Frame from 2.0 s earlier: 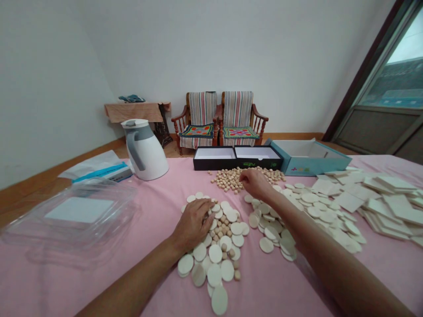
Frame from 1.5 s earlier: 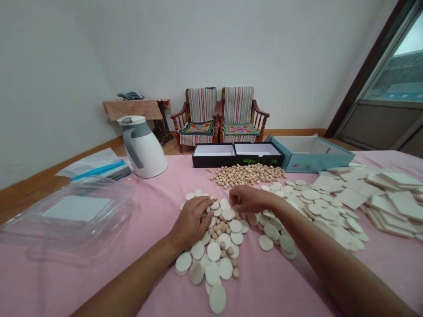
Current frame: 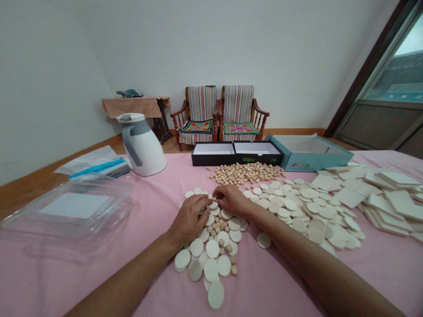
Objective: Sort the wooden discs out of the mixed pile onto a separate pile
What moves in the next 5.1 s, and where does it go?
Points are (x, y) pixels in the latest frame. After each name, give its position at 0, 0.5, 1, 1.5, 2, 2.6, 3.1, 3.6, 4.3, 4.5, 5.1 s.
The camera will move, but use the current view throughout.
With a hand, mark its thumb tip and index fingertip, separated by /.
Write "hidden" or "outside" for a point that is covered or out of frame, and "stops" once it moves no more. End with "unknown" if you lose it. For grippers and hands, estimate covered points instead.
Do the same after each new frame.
round wooden disc: hidden hidden hidden hidden hidden hidden hidden hidden (236, 206) (235, 206) (282, 190)
right hand: (219, 201)/(213, 198) (222, 198)/(217, 197) (218, 199)/(214, 199) (226, 175)/(220, 173) (251, 185)/(247, 186) (256, 185)/(251, 187) (235, 166)/(229, 165) (232, 184)/(223, 186) (227, 181)/(222, 180) (237, 200)/(231, 198) (281, 190)/(278, 187)

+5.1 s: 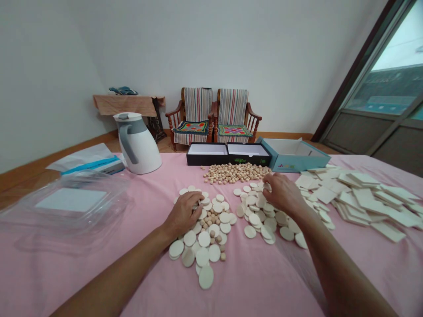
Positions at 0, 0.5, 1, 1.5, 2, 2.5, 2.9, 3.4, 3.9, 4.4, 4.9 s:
round wooden disc: (225, 206) (225, 206) (225, 206) (225, 206) (252, 196) hidden hidden hidden hidden hidden hidden
left hand: (201, 205)/(206, 199) (201, 205)/(205, 199) (201, 205)/(205, 199) (201, 205)/(205, 199) (201, 205)/(206, 199) (201, 206)/(206, 199) (201, 206)/(206, 200) (201, 205)/(206, 199) (202, 204)/(204, 195) (190, 191)/(191, 191) (191, 194)/(191, 192)
right hand: (267, 188)/(265, 185) (226, 201)/(213, 197) (264, 192)/(259, 187) (232, 207)/(223, 204) (258, 197)/(250, 193) (243, 211)/(236, 213) (250, 203)/(241, 204) (237, 204)/(230, 200) (234, 206)/(227, 207) (245, 192)/(238, 187) (228, 203)/(224, 197)

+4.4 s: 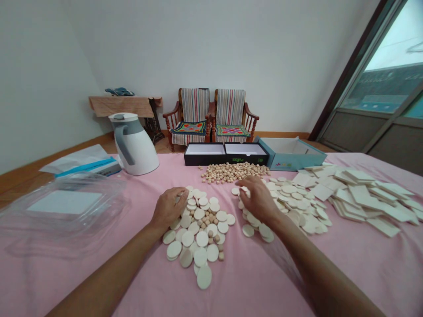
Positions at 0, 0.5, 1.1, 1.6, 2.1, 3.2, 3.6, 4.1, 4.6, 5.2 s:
round wooden disc: (222, 216) (222, 216) (222, 215) (258, 189) hidden hidden hidden hidden hidden hidden
left hand: (187, 192)/(189, 192) (188, 195)/(189, 192) (189, 195)/(189, 192) (190, 195)/(190, 192) (190, 196)/(190, 193) (203, 210)/(210, 203) (203, 211)/(209, 202) (203, 211)/(209, 202) (202, 211)/(208, 201) (176, 187)/(180, 183)
right hand: (242, 191)/(236, 187) (226, 202)/(221, 196) (230, 218)/(222, 212) (259, 189)/(257, 187) (234, 222)/(227, 217) (227, 206)/(222, 207) (225, 178)/(219, 178) (229, 213)/(222, 212) (226, 181)/(222, 180) (181, 199)/(179, 190)

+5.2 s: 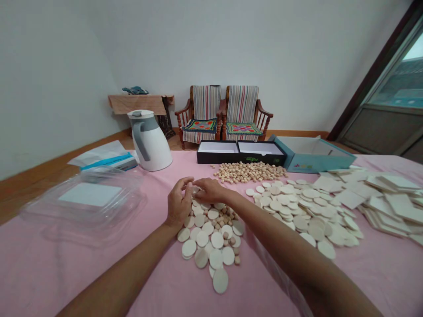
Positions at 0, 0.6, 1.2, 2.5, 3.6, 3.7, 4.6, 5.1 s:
left hand: (191, 184)/(195, 180) (205, 191)/(209, 193) (216, 206)/(220, 203) (210, 198)/(213, 197) (222, 194)/(228, 188) (224, 194)/(230, 190) (207, 199)/(210, 198) (207, 198)/(210, 199)
right hand: (194, 196)/(192, 187) (223, 199)/(215, 199) (251, 215)/(241, 216) (261, 189)/(256, 192) (254, 221)/(251, 224) (253, 220)/(251, 222) (233, 196)/(225, 195) (268, 199)/(259, 194)

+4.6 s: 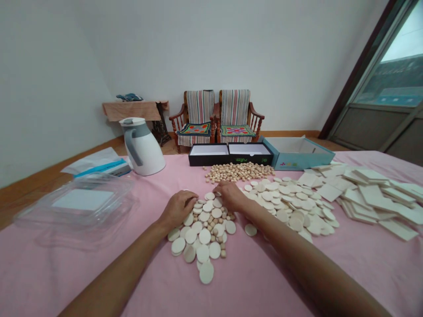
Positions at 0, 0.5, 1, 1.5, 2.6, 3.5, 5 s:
right hand: (222, 196)/(215, 196) (253, 197)/(246, 193) (245, 195)/(237, 192) (228, 205)/(221, 201) unknown

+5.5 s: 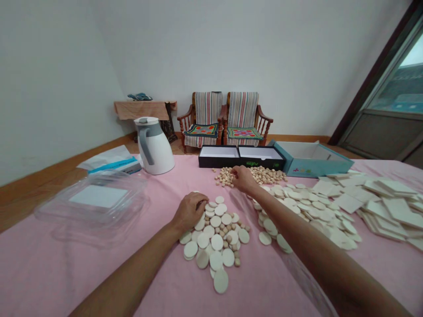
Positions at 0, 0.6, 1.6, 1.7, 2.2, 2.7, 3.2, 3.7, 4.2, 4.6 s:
right hand: (237, 179)/(232, 177) (251, 227)/(246, 227) (243, 223)/(239, 220) (244, 222)/(239, 220) (247, 202)/(242, 202) (247, 218)/(242, 217) (242, 221)/(233, 213) (241, 208)/(238, 207) (242, 219)/(232, 212) (243, 218)/(235, 212)

